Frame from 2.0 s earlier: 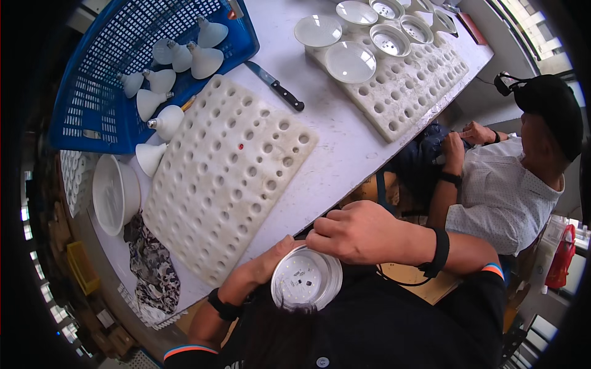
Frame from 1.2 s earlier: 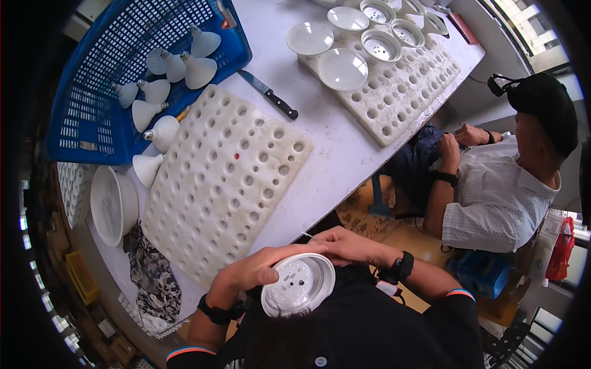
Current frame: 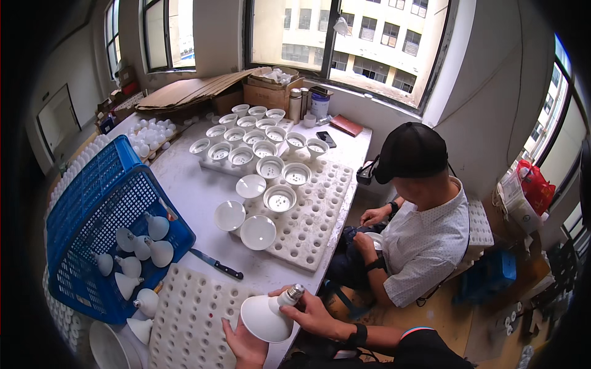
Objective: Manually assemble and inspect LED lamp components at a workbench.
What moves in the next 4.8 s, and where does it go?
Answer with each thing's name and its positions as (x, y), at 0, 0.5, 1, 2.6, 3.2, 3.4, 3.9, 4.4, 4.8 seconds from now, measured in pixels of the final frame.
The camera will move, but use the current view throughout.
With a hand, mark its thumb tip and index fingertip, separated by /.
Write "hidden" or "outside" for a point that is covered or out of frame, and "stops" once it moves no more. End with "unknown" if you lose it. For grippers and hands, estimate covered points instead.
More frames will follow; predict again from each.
white LED lamp with screw base: (269, 315) (270, 309) (293, 273) (295, 246) stops
left hand: (219, 316)/(241, 300) (241, 307)/(259, 298) (284, 285)/(285, 281) (277, 290)/(280, 297) (261, 321)/(251, 310) (246, 345)/(231, 333) (208, 360)/(202, 354) (152, 325)/(139, 325) (147, 328)/(137, 325)
right hand: (283, 305)/(279, 290) (279, 294)/(279, 300) (314, 261)/(308, 266) (308, 229)/(304, 224) (270, 250)/(259, 256) (279, 288)/(254, 294) outside (229, 339)/(232, 339) (226, 339)/(229, 340)

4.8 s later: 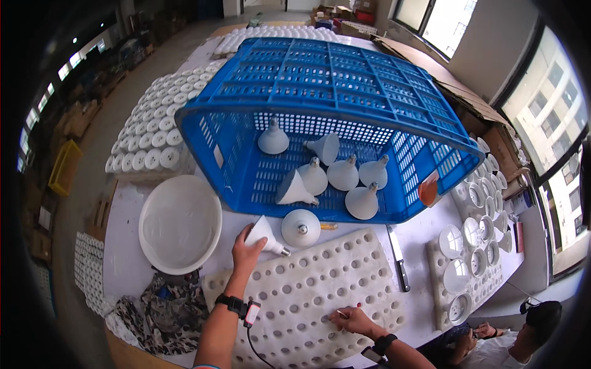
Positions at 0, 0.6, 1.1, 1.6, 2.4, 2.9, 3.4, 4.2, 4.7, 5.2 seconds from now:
white LED lamp with screw base: (272, 139) (270, 154) (267, 166) (312, 318) outside (320, 364) (320, 364) (327, 365) (330, 359) (324, 365)
thin metal pry tool: (340, 313) (338, 288) (341, 288) (350, 294) (339, 354) (345, 363) (338, 366) (342, 367) (349, 359) (345, 337)
translucent round lamp lens: hidden hidden hidden (322, 317) outside (324, 358) (321, 356) (327, 360) (337, 357) (332, 343)
left hand: (264, 240)/(251, 225) (261, 138)/(255, 130) (273, 137)/(268, 128) (278, 321)/(287, 320) outside/(334, 356) outside/(316, 344) outside/(306, 342) outside/(316, 345) outside/(322, 343) outside/(318, 344)
right hand: (334, 320)/(331, 320) (346, 293)/(344, 287) (347, 296)/(345, 287) (354, 301)/(338, 296) (345, 361)/(331, 355) outside/(351, 362) outside/(344, 365) outside/(346, 368) (358, 367)/(353, 359) (343, 344)/(349, 335)

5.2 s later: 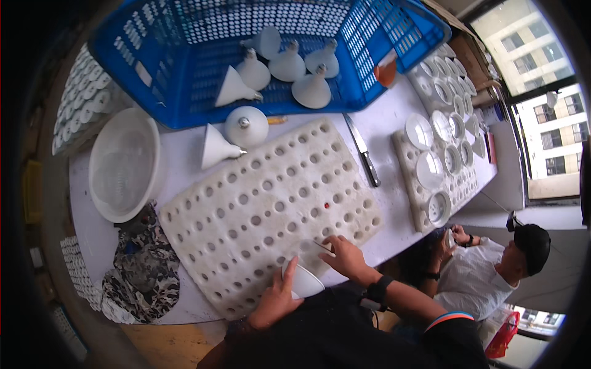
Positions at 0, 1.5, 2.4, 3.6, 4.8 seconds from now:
white LED lamp with screw base: (304, 282) (302, 272) (481, 170) stops
white LED lamp with screw base: (265, 42) (265, 42) (265, 42) (265, 42) (227, 40)
thin metal pry tool: (322, 246) (343, 256) hidden (370, 186) hidden
left hand: (302, 298)/(293, 259) (292, 266)/(291, 250) (329, 238)/(326, 226) (245, 60)/(242, 58) (226, 57)/(223, 48)
right hand: (322, 255)/(327, 243) (344, 274)/(335, 257) (479, 181)/(476, 181) (378, 189)/(373, 182) (338, 198)/(332, 192)

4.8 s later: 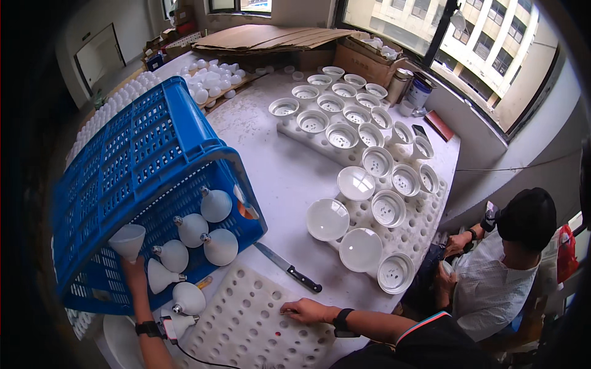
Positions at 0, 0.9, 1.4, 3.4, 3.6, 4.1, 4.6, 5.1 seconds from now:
white LED lamp with screw base: (128, 243) outside outside outside outside outside outside outside
thin metal pry tool: hidden (316, 364) (315, 368) outside outside outside (328, 368) (328, 361)
left hand: (138, 254)/(131, 248) outside outside outside outside outside outside/(285, 364) outside/(286, 360)
right hand: (289, 316)/(282, 312) outside/(322, 368) outside outside outside outside outside/(334, 367) (341, 368)/(335, 359)

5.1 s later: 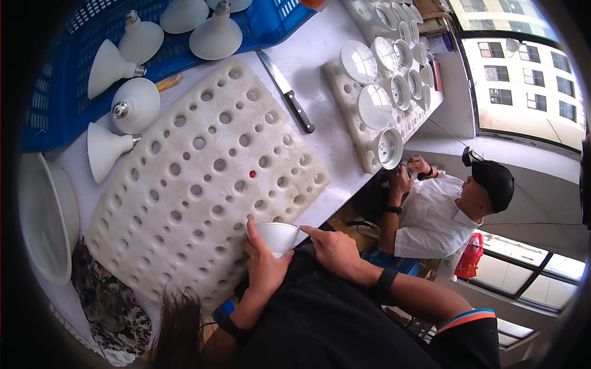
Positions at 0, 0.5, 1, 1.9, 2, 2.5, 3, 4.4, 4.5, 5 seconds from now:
white LED lamp with screw base: (277, 238) (279, 236) (282, 246) (273, 260) (271, 259) (271, 259) (272, 246) (212, 289) (222, 292) (403, 154)
thin metal pry tool: (299, 228) (298, 224) (267, 203) (295, 253) (293, 251) (291, 251) (288, 225) (198, 263) hidden hidden
left hand: (289, 254)/(247, 219) (287, 250)/(248, 218) (288, 260)/(253, 225) (276, 266)/(238, 229) (275, 268)/(238, 229) (276, 267)/(238, 229) (279, 259)/(239, 226) (236, 278)/(212, 263) (238, 263)/(225, 246) (252, 249)/(245, 231)
right hand: (316, 240)/(306, 227) (314, 235)/(304, 224) (288, 215)/(278, 208) (317, 260)/(302, 250) (314, 259)/(300, 248) (312, 259)/(298, 251) (308, 238)/(295, 227) (216, 276)/(206, 261) (235, 272)/(230, 262) (400, 165)/(393, 156)

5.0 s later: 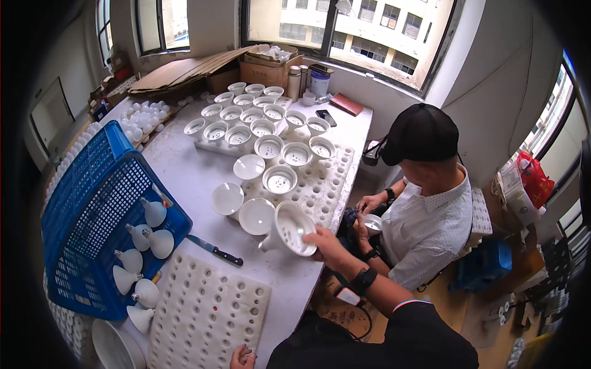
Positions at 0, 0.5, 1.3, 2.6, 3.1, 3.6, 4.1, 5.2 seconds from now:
white LED lamp with screw base: (291, 231) (329, 196) (310, 194) stops
white LED lamp with screw base: (146, 293) (146, 293) (148, 297) (243, 356) (252, 360) (256, 355) (253, 348) (255, 347)
thin metal pry tool: hidden hidden (246, 276) (246, 338) (251, 337) (255, 344) (253, 333) (235, 308)
translucent round lamp lens: hidden hidden hidden (239, 349) (243, 348) (249, 347) (245, 339) (236, 324)
left hand: (250, 354)/(242, 344) (253, 345)/(247, 338) (148, 305)/(136, 293) (248, 360)/(214, 350) (234, 360)/(248, 354) (238, 355)/(255, 354) (256, 346)/(249, 342) (264, 353)/(250, 345)
right hand: (303, 238)/(297, 235) (334, 204)/(335, 201) (255, 273)/(247, 272) (253, 340)/(271, 344) (269, 337)/(257, 333) (271, 342)/(259, 340) (272, 336)/(257, 330) (242, 319)/(241, 310)

